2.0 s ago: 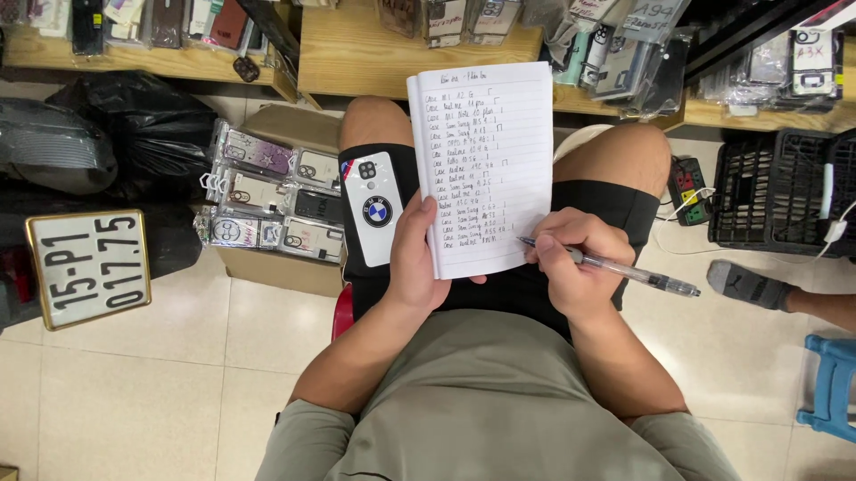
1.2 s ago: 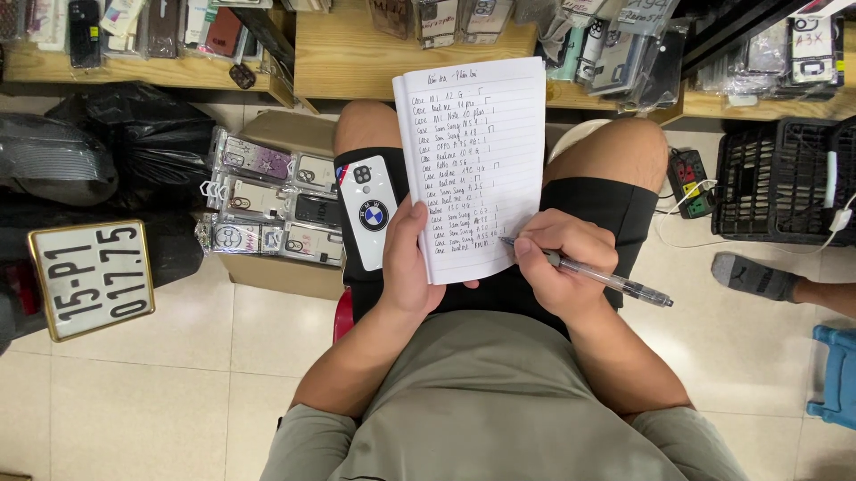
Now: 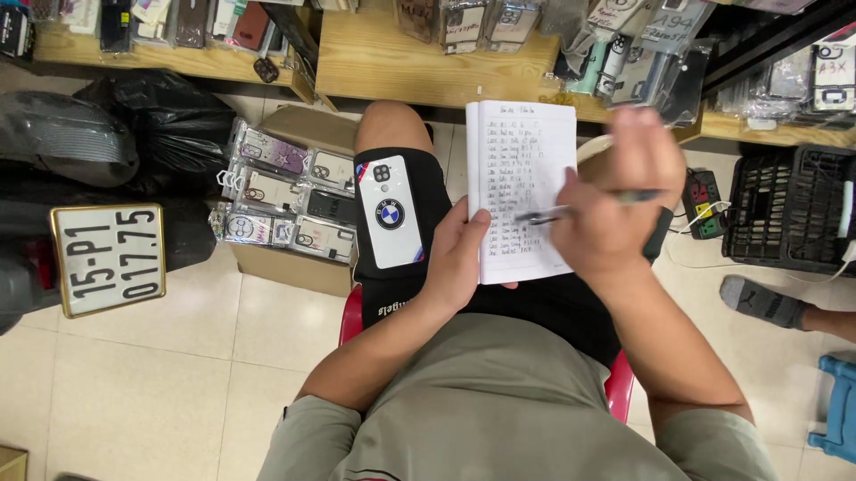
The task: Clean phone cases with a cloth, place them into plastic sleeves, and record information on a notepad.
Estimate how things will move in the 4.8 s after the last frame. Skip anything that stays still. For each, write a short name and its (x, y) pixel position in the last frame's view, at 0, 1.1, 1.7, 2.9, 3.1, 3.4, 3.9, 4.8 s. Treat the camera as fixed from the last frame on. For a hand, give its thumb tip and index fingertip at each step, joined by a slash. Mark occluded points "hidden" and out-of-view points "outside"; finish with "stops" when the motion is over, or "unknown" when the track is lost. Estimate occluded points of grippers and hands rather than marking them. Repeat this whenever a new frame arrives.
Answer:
lined paper notepad: (523, 190) (501, 109) (477, 84) stops
clear ballpoint pen: (588, 207) (527, 115) (510, 105) (503, 81) stops
white BMW logo phone case: (389, 211) (389, 211) (389, 211) (392, 219) (396, 223) (360, 200) (301, 239) (348, 181)
left hand: (490, 216)/(505, 198) (535, 264)/(535, 259) (534, 252)/(532, 258) (385, 201)/(358, 185) (386, 202)/(360, 180) (340, 188)/(334, 180) (280, 238)/(277, 238) (346, 187)/(338, 195)
right hand: (565, 169)/(574, 194) (508, 109)/(519, 112) (516, 104)/(517, 91) (558, 100)/(557, 99) (617, 120)/(616, 111) (644, 167)/(658, 142) (643, 168)/(656, 139) (639, 156)/(647, 136)

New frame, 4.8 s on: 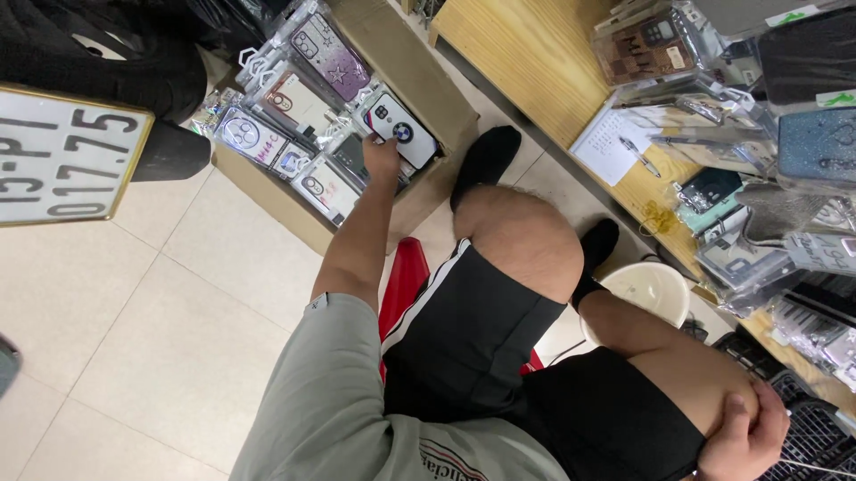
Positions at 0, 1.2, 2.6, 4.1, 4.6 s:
dark phone case in clear sleeve: (709, 190) (709, 190) (709, 190) (700, 292) (750, 260)
left hand: (393, 137)/(377, 135) (430, 197)/(425, 208) (654, 360)/(660, 329) (733, 251)/(724, 217) (778, 282)/(804, 270)
right hand: (737, 399)/(756, 381) (721, 372)/(731, 358) (658, 202)/(697, 207) (746, 305)/(773, 274) outside

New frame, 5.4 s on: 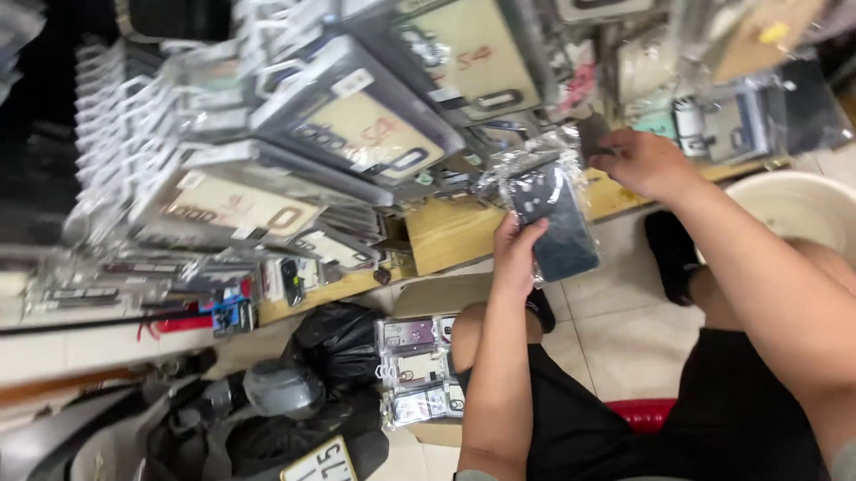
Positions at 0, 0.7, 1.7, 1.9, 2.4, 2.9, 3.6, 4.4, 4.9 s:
dark phone case in clear sleeve: (552, 216) (540, 209) (583, 175) (576, 177) (567, 200) (536, 200) (536, 240) (482, 213) (562, 267)
gray cleaning cloth: (594, 136) hidden hidden hidden (641, 156) (604, 141) (536, 182) (561, 252) (525, 191)
left hand: (546, 218)/(539, 205) (527, 208)/(526, 197) (560, 185)/(554, 159) (553, 183)/(548, 157) (551, 198)/(546, 185) (523, 195)/(521, 180) (513, 220)/(525, 191) (461, 218)/(485, 195) (522, 234)/(538, 207)
right hand: (591, 158)/(597, 144) (600, 142)/(613, 130) (625, 139)/(615, 134) (619, 131)/(607, 122) (644, 137)/(652, 138) (632, 132)/(637, 132) (515, 237)/(509, 182) (580, 267)/(581, 271) (508, 251)/(499, 192)

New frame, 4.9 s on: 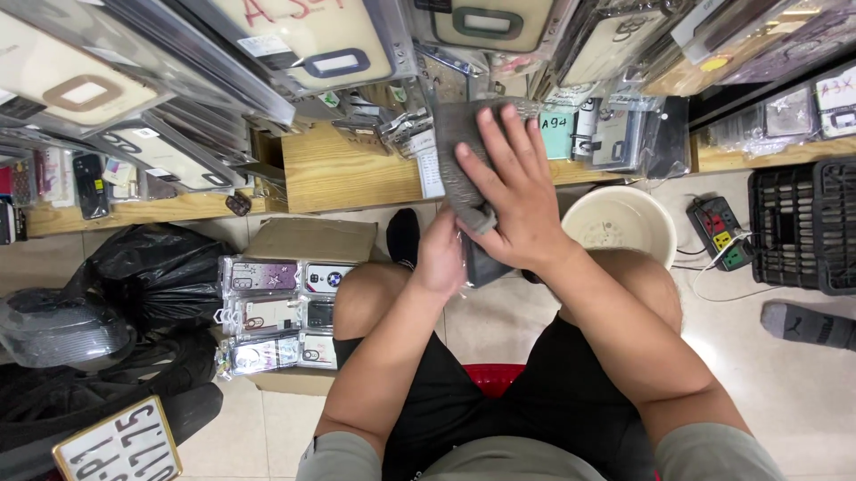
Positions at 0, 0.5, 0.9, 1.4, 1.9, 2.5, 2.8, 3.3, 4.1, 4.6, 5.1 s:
dark phone case in clear sleeve: (479, 240) (435, 163) (393, 170) (455, 199) (429, 210) (423, 185) (430, 197) (423, 176) (477, 228) (473, 236) (467, 245)
gray cleaning cloth: (471, 154) (442, 203) (420, 237) (515, 171) (474, 178) (531, 155) (471, 171) (511, 152) (525, 136) (480, 173) (454, 181)
left hand: (449, 198)/(470, 172) (384, 175)/(431, 159) (333, 163)/(377, 144) (456, 192)/(444, 150) (429, 227)/(418, 185) (411, 197)/(389, 161) (431, 212)/(430, 172) (360, 187)/(372, 152) (478, 230)/(481, 176) (470, 232)/(472, 179) (458, 224)/(472, 208)
right hand: (449, 220)/(455, 149) (438, 272)/(406, 221) (446, 292)/(398, 260) (534, 179)/(527, 160) (481, 213)/(473, 162) (528, 181)/(513, 162) (482, 217)/(467, 159) (513, 150)/(499, 150) (538, 130)/(530, 121) (499, 188)/(485, 149) (465, 203)/(452, 164)

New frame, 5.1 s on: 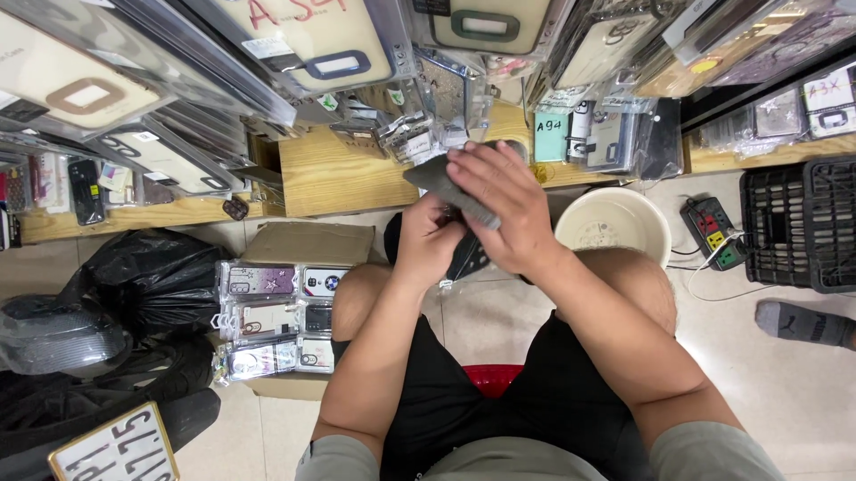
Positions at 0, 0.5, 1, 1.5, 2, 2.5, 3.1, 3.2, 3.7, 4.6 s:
dark phone case in clear sleeve: (464, 247) (446, 192) (420, 201) (393, 189) (448, 223) (426, 171) (411, 154) (388, 159) (447, 174) (413, 180)
gray cleaning cloth: (451, 183) (529, 141) (451, 168) (472, 194) (447, 181) (442, 215) (446, 217) (437, 231) (521, 175) (500, 199)
left hand: (454, 227)/(468, 211) (440, 212)/(415, 151) (420, 195)/(420, 156) (350, 179)/(339, 153) (417, 184)/(445, 169) (382, 167)/(425, 157) (396, 185)/(427, 166) (381, 179)/(412, 137) (456, 199)/(457, 178) (423, 192)/(416, 163)
right hand: (461, 205)/(448, 167) (531, 148)/(534, 136) (448, 215)/(451, 167) (472, 189)/(469, 207) (419, 229)/(412, 178) (434, 283)/(416, 243) (429, 277)/(410, 242) (435, 290)/(412, 257) (530, 170)/(506, 152) (513, 175)/(496, 183)

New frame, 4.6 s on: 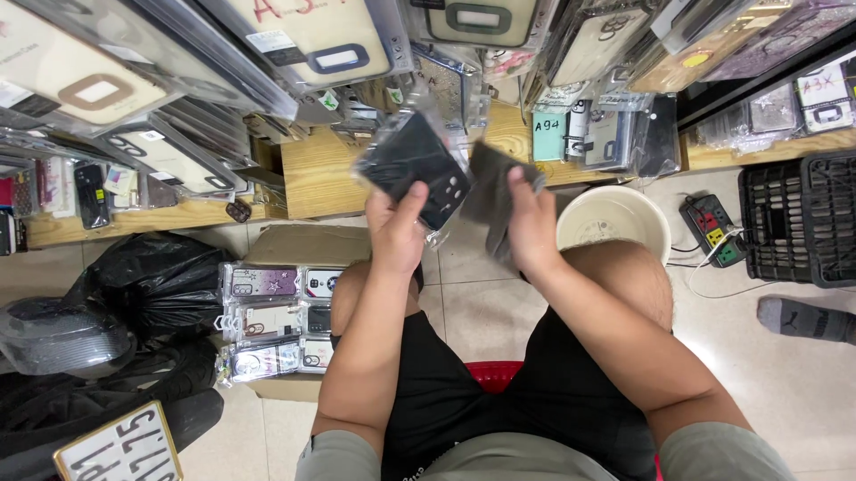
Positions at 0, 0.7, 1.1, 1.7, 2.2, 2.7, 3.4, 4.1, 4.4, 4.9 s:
dark phone case in clear sleeve: (415, 171) (410, 174) (388, 159) (465, 259) (473, 234) (466, 255) (464, 254) (468, 274) (465, 265) (474, 285)
gray cleaning cloth: (500, 191) (483, 197) (489, 201) (529, 170) (548, 166) (470, 184) (479, 179) (464, 186) (467, 181) (474, 194)
left hand: (424, 182)/(417, 155) (417, 182)/(408, 157) (371, 161)/(368, 147) (453, 206)/(481, 205) (475, 214)/(480, 163) (468, 231)/(471, 186) (457, 233)/(458, 194) (463, 233)/(468, 172) (463, 236)/(466, 186) (473, 249)/(483, 200)
right hand: (512, 167)/(496, 176) (474, 190)/(462, 182) (491, 164)/(474, 194) (500, 182)/(500, 173) (539, 176)/(538, 122) (478, 226)/(463, 189) (496, 210)/(476, 185) (455, 250)/(432, 202) (468, 236)/(452, 188) (463, 254)/(435, 216)

